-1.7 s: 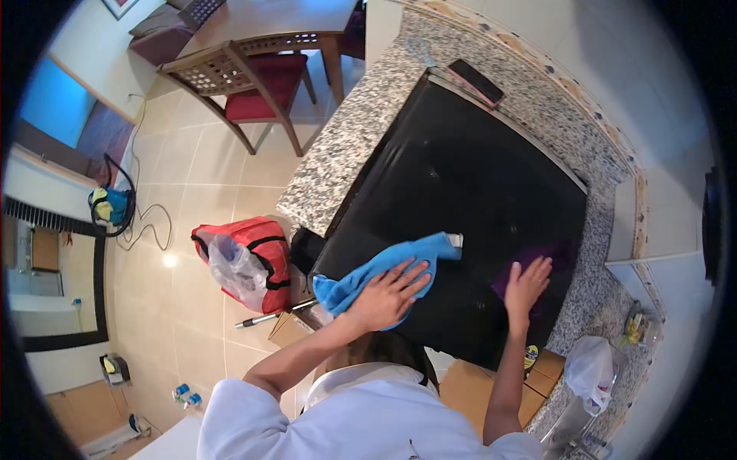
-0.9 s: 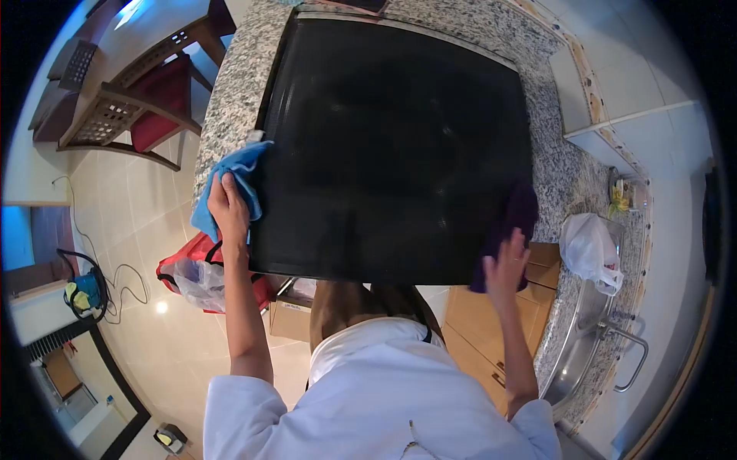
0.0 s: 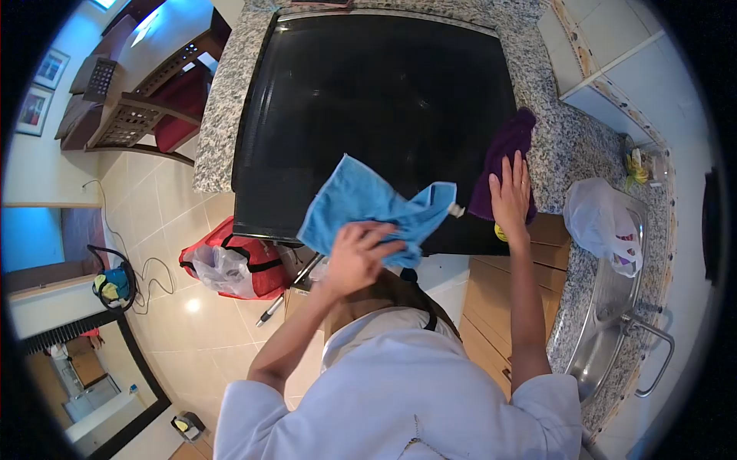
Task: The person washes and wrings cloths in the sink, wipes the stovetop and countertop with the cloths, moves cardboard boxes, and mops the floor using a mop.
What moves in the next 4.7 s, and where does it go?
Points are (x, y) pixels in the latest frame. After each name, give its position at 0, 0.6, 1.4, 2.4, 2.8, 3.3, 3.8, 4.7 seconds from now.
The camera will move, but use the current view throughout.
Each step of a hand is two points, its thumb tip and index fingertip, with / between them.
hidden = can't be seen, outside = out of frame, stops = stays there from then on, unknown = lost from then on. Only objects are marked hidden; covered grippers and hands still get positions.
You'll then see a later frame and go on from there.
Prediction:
blue cloth: (371, 209) (252, 168) (388, 89) (335, 170) (338, 171) (331, 180) (326, 190) (385, 186)
purple cloth: (507, 161) (326, 100) (554, 249) (523, 175) (578, 253) (552, 208) (581, 331) (591, 340)
white plastic bag with colorful packet inside: (602, 223) (602, 223) (602, 223) (602, 223) (609, 213) (607, 141) stops
left hand: (372, 257)/(393, 239) (274, 182)/(267, 161) (431, 111)/(433, 90) (357, 195)/(356, 173) (360, 194)/(357, 173) (349, 193)/(338, 183) (347, 195)/(330, 189) (388, 188)/(371, 182)
right hand: (495, 173)/(508, 156) (321, 107)/(324, 84) (578, 243)/(571, 234) (520, 173)/(522, 169) (599, 226)/(602, 224) (560, 211)/(561, 208) (592, 313)/(596, 309) (601, 335)/(600, 333)

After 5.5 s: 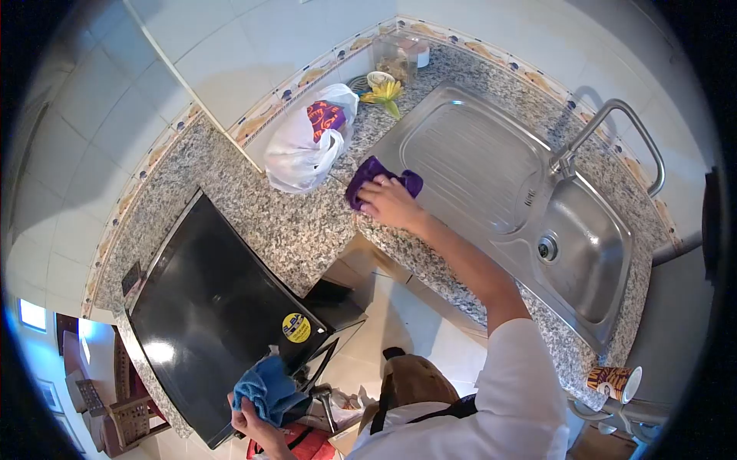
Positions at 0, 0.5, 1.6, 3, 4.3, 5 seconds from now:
blue cloth: (268, 391) (311, 391) outside (457, 453) (593, 344) (600, 333)
purple cloth: (380, 182) (400, 184) (555, 338) (565, 342) stops
orange printed paper cup: (614, 382) (614, 382) (614, 382) (620, 377) (650, 337) (647, 336)
left hand: (241, 395)/(251, 399) (284, 400)/(293, 398) outside outside/(473, 458) (603, 359)/(615, 343) outside
right hand: (364, 204)/(361, 189) (389, 206)/(390, 195) (539, 334)/(545, 325) (602, 386)/(627, 379) (636, 351)/(649, 344) (509, 444)/(507, 439)

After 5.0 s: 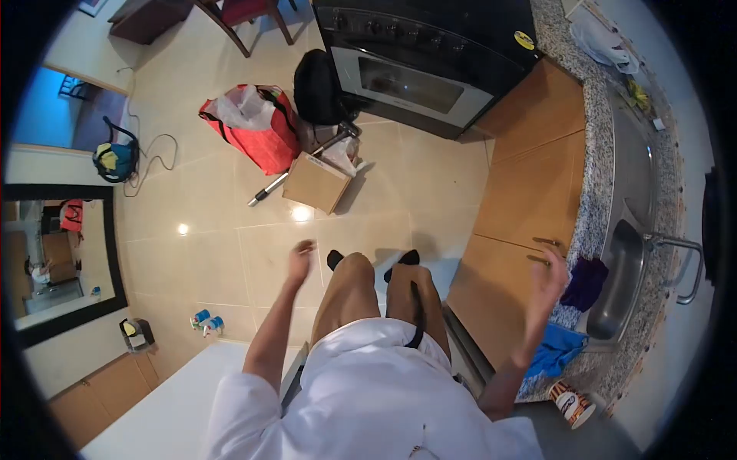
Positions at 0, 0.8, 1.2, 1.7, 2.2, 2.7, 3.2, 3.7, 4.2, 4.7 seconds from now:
cardboard box: (316, 183) (316, 183) (316, 183) (316, 183) (310, 183) (305, 161) outside outside outside outside
left hand: (309, 250)/(315, 240) (294, 292)/(302, 295) (297, 325)/(298, 328) (272, 175)/(276, 178) (281, 165)/(287, 168) (231, 167)/(252, 160) outside outside outside (314, 249)/(317, 248)
right hand: (537, 266)/(548, 252) (400, 255)/(406, 253) (366, 302)/(370, 306) (347, 196)/(356, 197) (336, 188)/(333, 188) (356, 150)/(353, 152) outside outside outside (377, 97)/(374, 93)

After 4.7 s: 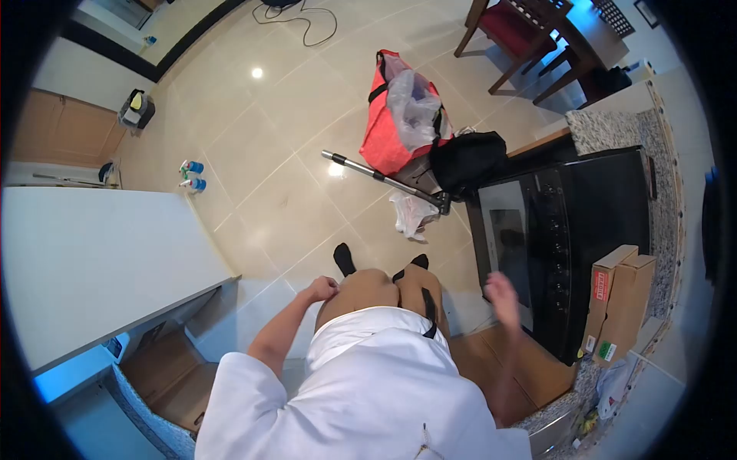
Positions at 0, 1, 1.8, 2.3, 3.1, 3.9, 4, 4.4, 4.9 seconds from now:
left hand: (337, 287)/(338, 284) (271, 237)/(273, 240) (174, 163)/(183, 166) (141, 124)/(146, 127) (89, 146)/(93, 148) (77, 186)/(79, 188) (76, 184)/(78, 186) (72, 188)/(74, 190) (84, 143)/(87, 143)
right hand: (493, 288)/(495, 279) (368, 228)/(372, 230) (242, 89)/(242, 93) (157, 69)/(160, 70) (97, 110)/(102, 108) (60, 173)/(62, 174) (57, 176)/(59, 178) (52, 174)/(54, 175) (40, 177)/(40, 180)

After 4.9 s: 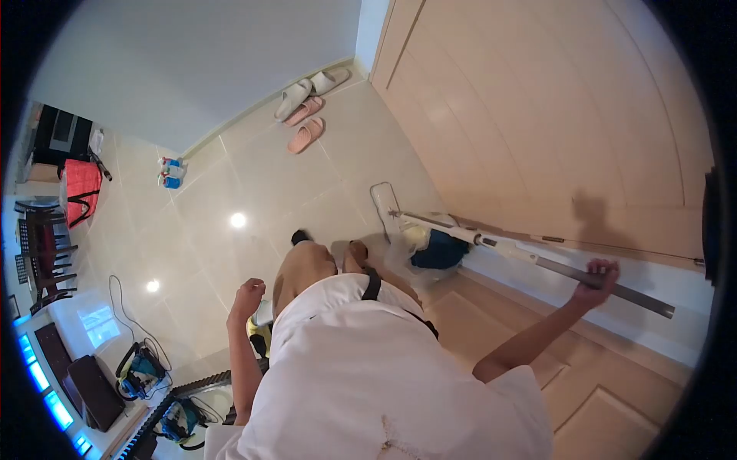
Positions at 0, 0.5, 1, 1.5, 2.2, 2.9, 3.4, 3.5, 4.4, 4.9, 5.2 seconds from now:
flat mop with grey and white handle: (501, 246) (456, 263) (479, 286) (494, 287) (427, 229) (472, 267) (319, 237) (291, 238) (300, 180) (204, 241) (164, 240)
left hand: (262, 281)/(261, 280) (412, 266)/(420, 242) (472, 285)/(481, 273) (485, 281)/(495, 276) (420, 225)/(434, 216) (457, 265)/(472, 251) (289, 247)/(288, 224) (261, 247)/(259, 226) (259, 196)/(252, 181) (177, 243)/(169, 232) (139, 230)/(135, 233)
right hand: (615, 271)/(614, 259) (633, 410)/(616, 399) (613, 433)/(601, 409) (617, 427)/(610, 397) (611, 371)/(590, 337) (597, 448)/(593, 404) (474, 437)/(406, 371) (384, 409)/(317, 337) (149, 334)/(185, 333) (137, 257)/(145, 265) (96, 256)/(98, 250)

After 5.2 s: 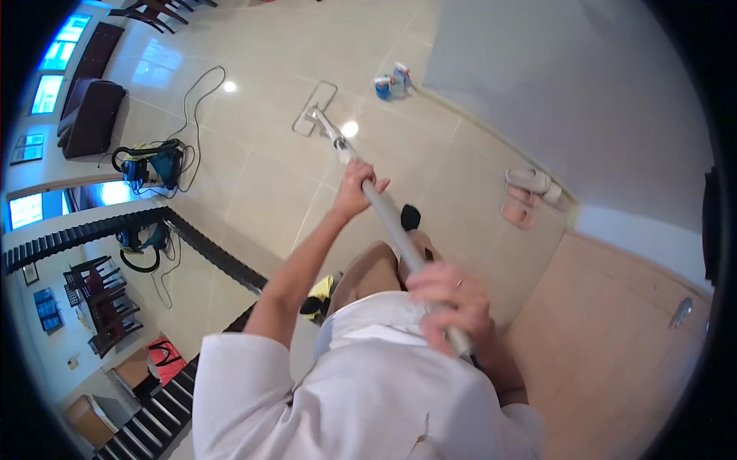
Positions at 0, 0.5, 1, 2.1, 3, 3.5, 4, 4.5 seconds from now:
flat mop with grey and white handle: (360, 175) (348, 11) outside outside outside outside outside outside
left hand: (386, 183)/(377, 177) (383, 39)/(375, 38) outside outside outside outside outside outside
right hand: (424, 317)/(434, 308) (340, 56)/(351, 57) outside unknown

